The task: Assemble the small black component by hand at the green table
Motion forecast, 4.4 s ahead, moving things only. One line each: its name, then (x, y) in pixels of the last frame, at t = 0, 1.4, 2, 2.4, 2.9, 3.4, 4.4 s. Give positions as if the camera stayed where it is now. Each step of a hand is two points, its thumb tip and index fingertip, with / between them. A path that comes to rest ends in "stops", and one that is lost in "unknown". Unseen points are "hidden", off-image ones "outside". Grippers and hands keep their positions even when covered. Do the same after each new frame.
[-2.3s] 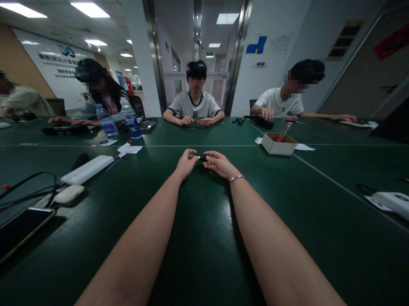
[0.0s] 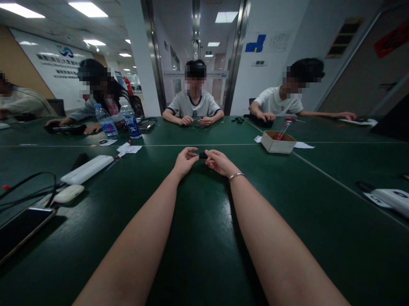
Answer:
right hand: (203, 152)/(207, 155) (203, 152)/(207, 153) (202, 152)/(206, 151) (201, 153)/(203, 150) (200, 155)/(200, 153) (200, 160)/(203, 147) (200, 159)/(200, 151)

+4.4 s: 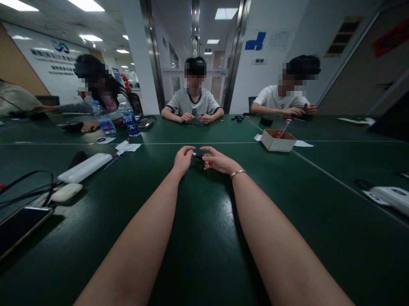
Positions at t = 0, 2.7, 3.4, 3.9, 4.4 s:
small black component with silver tip: (198, 156) (375, 222) (219, 157) (220, 160) (211, 162)
right hand: (200, 158)/(201, 150) (329, 206)/(323, 197) (210, 159)/(217, 148) (217, 167)/(219, 161) (209, 164)/(206, 163)

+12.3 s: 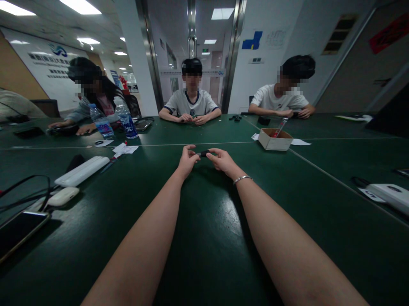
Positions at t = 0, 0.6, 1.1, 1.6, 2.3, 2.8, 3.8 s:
left hand: (199, 155)/(195, 147) (196, 155)/(196, 149) (199, 157)/(198, 150) stops

